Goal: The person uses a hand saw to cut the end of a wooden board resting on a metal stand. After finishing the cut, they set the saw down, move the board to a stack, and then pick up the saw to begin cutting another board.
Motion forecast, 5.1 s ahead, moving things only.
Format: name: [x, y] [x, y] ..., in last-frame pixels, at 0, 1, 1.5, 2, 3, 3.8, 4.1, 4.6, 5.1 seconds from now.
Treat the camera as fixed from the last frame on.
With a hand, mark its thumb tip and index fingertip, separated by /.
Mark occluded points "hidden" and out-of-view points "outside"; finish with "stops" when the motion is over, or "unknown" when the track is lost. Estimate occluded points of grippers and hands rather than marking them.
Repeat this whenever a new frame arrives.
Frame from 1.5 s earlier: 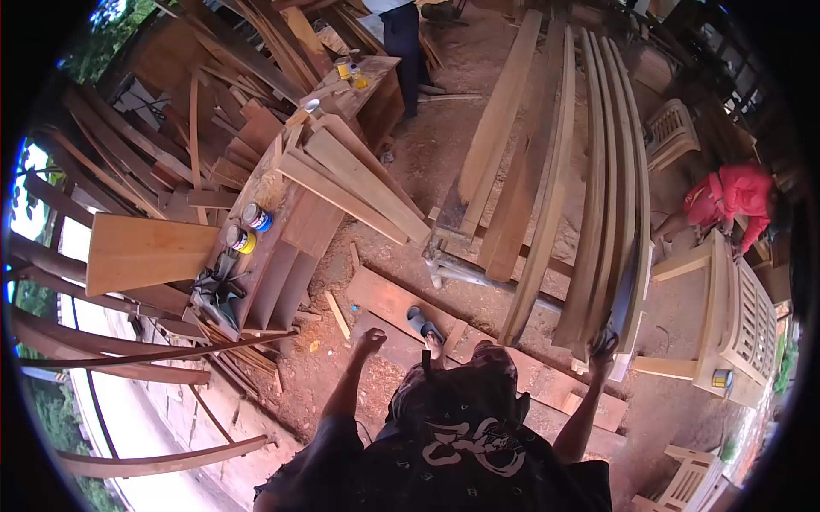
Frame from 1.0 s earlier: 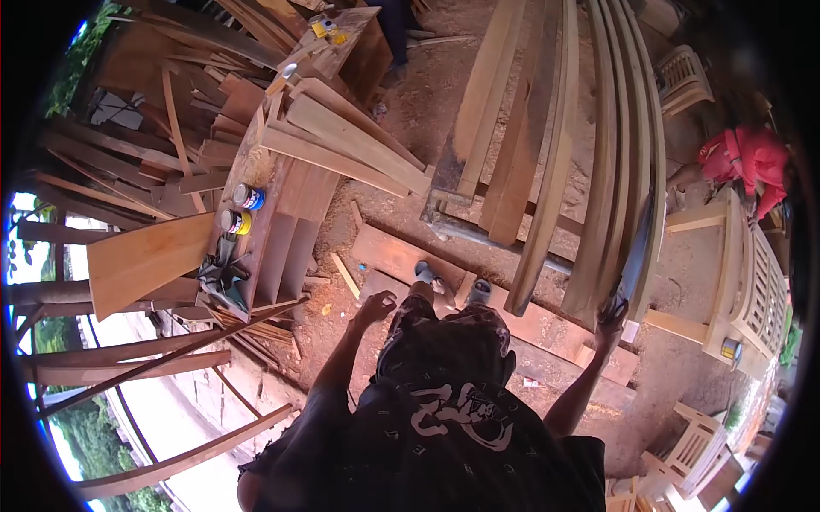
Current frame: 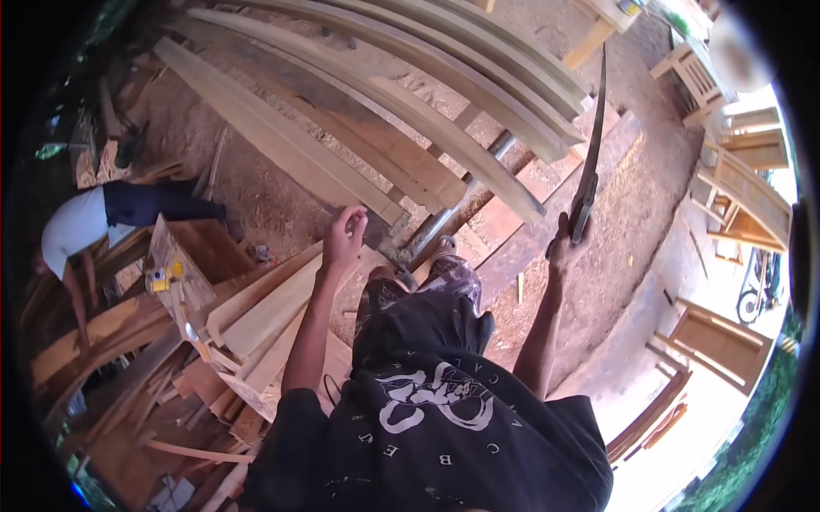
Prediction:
hand saw with wooden handle: [592, 160] [527, 319] [515, 301] [446, 249] [432, 231] [440, 228] [437, 226] [448, 222] [461, 221]
long curved wooden board with dark end: [391, 97] [397, 111] [396, 114] [378, 98] [384, 105] [393, 110] [391, 110] stops
left hand: [366, 221]/[364, 212] [475, 191]/[493, 178] [480, 191]/[495, 178] [501, 197]/[513, 184] [535, 228]/[525, 213] [533, 227]/[531, 211] [533, 227]/[533, 209] [533, 226]/[525, 213] [533, 226]/[526, 214]
right hand: [562, 216]/[579, 206] [481, 329]/[492, 334] [468, 309]/[478, 314] [384, 255]/[406, 268] [374, 229]/[397, 248] [380, 229]/[404, 247] [378, 227]/[401, 245] [393, 224]/[416, 242] [408, 222]/[430, 239]

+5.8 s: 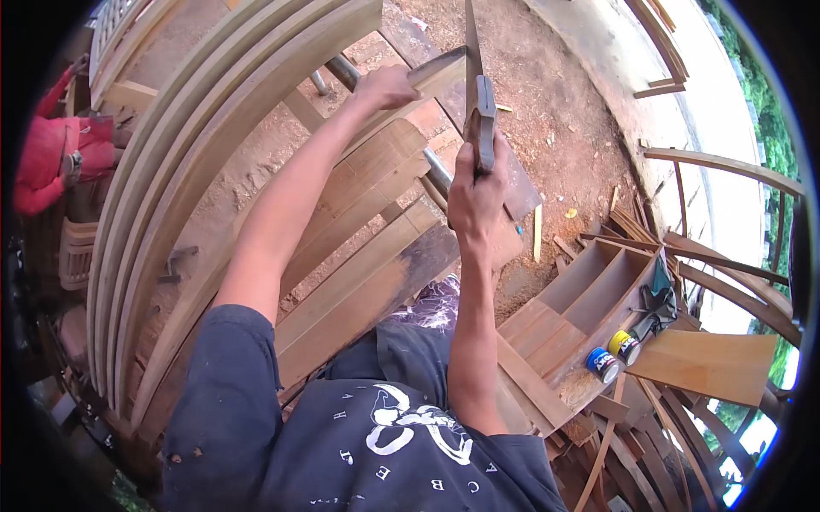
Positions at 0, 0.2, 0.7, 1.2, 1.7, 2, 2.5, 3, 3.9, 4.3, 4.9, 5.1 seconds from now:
hand saw with wooden handle: [477, 82] [473, 144] [474, 120] [478, 51] [474, 37] [468, 190] [473, 99] [473, 38] [460, 205] [475, 60] [473, 47] [459, 210]
right hand: [468, 149]/[491, 130] [459, 227]/[491, 199] [460, 195]/[482, 174] [469, 100]/[481, 95] [467, 86]/[478, 82] [452, 278]/[483, 246] [465, 158]/[482, 142] [466, 76]/[478, 76] [447, 292]/[471, 259] [467, 120]/[479, 113] [468, 96]/[482, 92] [447, 297]/[467, 267]

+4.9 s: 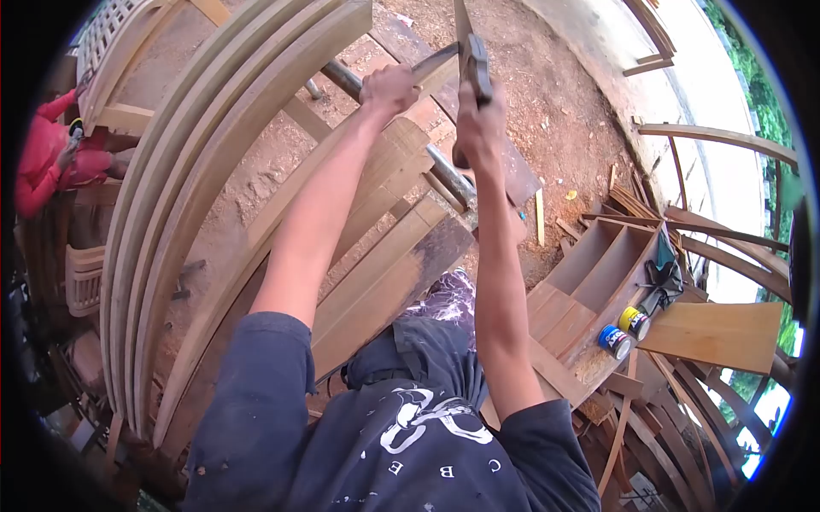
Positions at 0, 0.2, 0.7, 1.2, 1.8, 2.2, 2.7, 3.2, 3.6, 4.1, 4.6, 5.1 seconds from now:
hand saw with wooden handle: [468, 46] [468, 202] [469, 113] [465, 39] [456, 39] [464, 192] [454, 111] [452, 27] [447, 47] [450, 175] [455, 174] [450, 20]
long curved wooden board with dark end: [260, 230] [261, 227] [258, 228] [258, 230] [256, 207] [254, 216] [252, 221] [251, 217] stops
left hand: [419, 89]/[404, 78] [419, 91]/[404, 81] [418, 84]/[404, 77] [418, 87]/[402, 77] [403, 73]/[388, 63] stops
right hand: [467, 93]/[480, 88] [464, 286]/[480, 256] [465, 177]/[480, 158] [460, 72]/[473, 71] [448, 69]/[459, 63] [458, 272]/[476, 242] [452, 177]/[468, 160] [449, 62]/[462, 65] [446, 100]/[459, 92] [449, 259]/[463, 234] [446, 239]/[468, 213] [438, 46]/[458, 47]

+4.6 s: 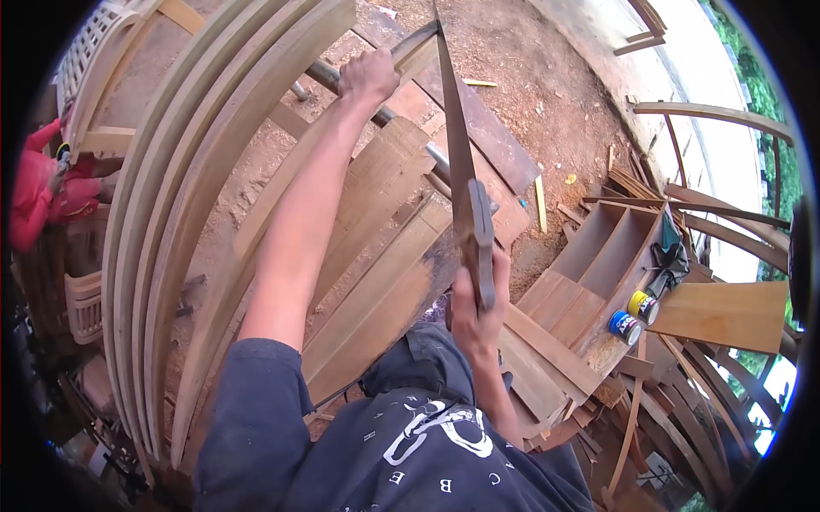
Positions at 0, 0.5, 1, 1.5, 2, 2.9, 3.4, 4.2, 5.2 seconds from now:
hand saw with wooden handle: [465, 179] [444, 7] [475, 142] [461, 12] [482, 156] [470, 151] [473, 194] [447, 37] [467, 203]
long curved wooden board with dark end: [246, 236] [245, 234] [282, 181] [259, 210] [243, 241] stops
right hand: [460, 252]/[481, 221] [434, 37]/[455, 36] [467, 237]/[498, 189] [446, 44]/[461, 41] [488, 261]/[510, 227] [464, 230]/[488, 197] [474, 268]/[497, 231] [450, 85]/[458, 81] [464, 280]/[485, 245]

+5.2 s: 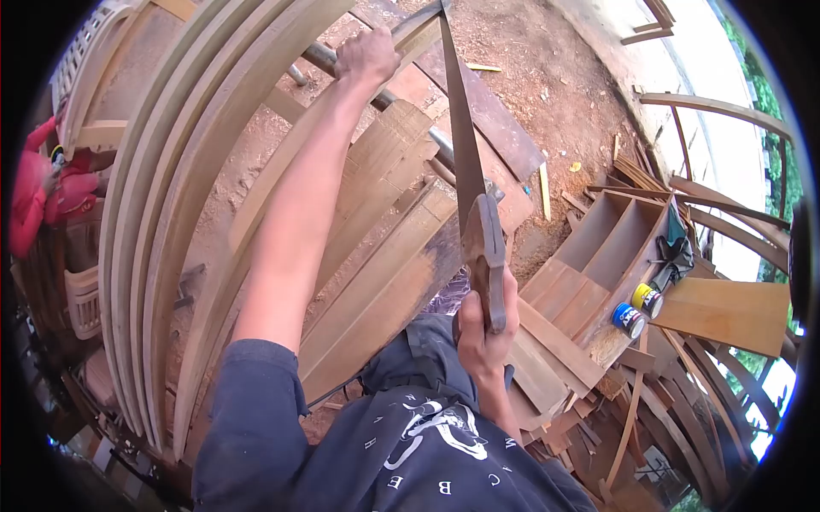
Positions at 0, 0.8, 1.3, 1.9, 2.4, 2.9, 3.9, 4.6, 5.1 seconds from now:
hand saw with wooden handle: [473, 192] [454, 49] [476, 203] outside [452, 60] outside [435, 80] [425, 5] [429, 58]
left hand: [401, 58]/[381, 49] [398, 55]/[381, 48] [401, 58]/[381, 50] [398, 53]/[380, 41] [383, 42]/[367, 29] [384, 41]/[368, 30] [384, 43]/[366, 35] stops
right hand: [469, 274]/[491, 237] [459, 112]/[470, 100] [474, 284]/[493, 249] [443, 43]/[455, 36] [450, 115]/[463, 103] [430, 21]/[445, 31] [439, 139]/[451, 126] [425, 56]/[438, 50] [431, 123]/[449, 106]

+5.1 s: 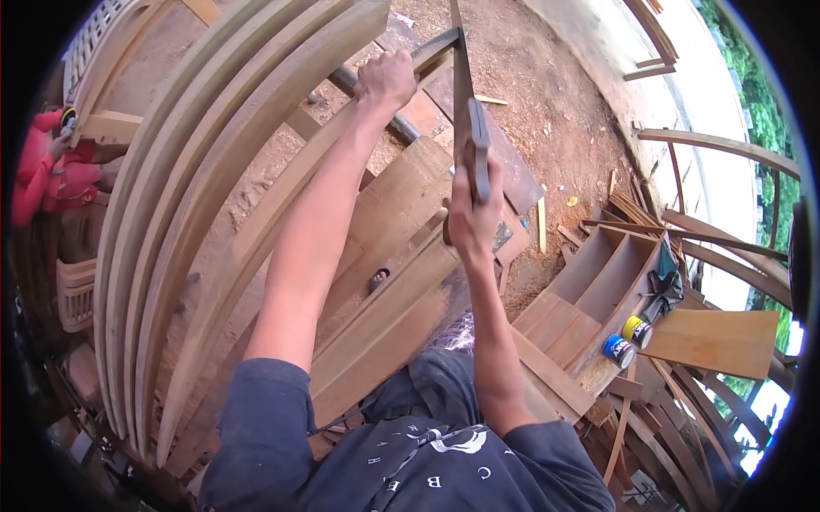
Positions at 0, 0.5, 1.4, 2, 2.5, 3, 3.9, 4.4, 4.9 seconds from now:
hand saw with wooden handle: [466, 105] [479, 189] [466, 39] [466, 40] [469, 77] [522, 254] [605, 226] [660, 171] [653, 53]
long curved wooden board with dark end: [249, 241] [249, 240] [248, 243] [247, 244] [254, 238] [253, 233] [281, 205] [259, 246] [264, 244]
left hand: [416, 78]/[398, 69] [418, 79]/[400, 70] [414, 76]/[400, 68] [416, 76]/[399, 65] [415, 76]/[399, 60] [421, 80]/[400, 61] [423, 70]/[397, 57] [423, 78]/[380, 68] [529, 166]/[520, 170]
right hand: [463, 169]/[479, 153] [471, 255]/[487, 234] [460, 76]/[470, 77] [460, 75]/[473, 79] [464, 139]/[478, 130] [521, 333]/[539, 305] [609, 257]/[609, 253] [673, 197]/[671, 191] [668, 86]/[662, 66]

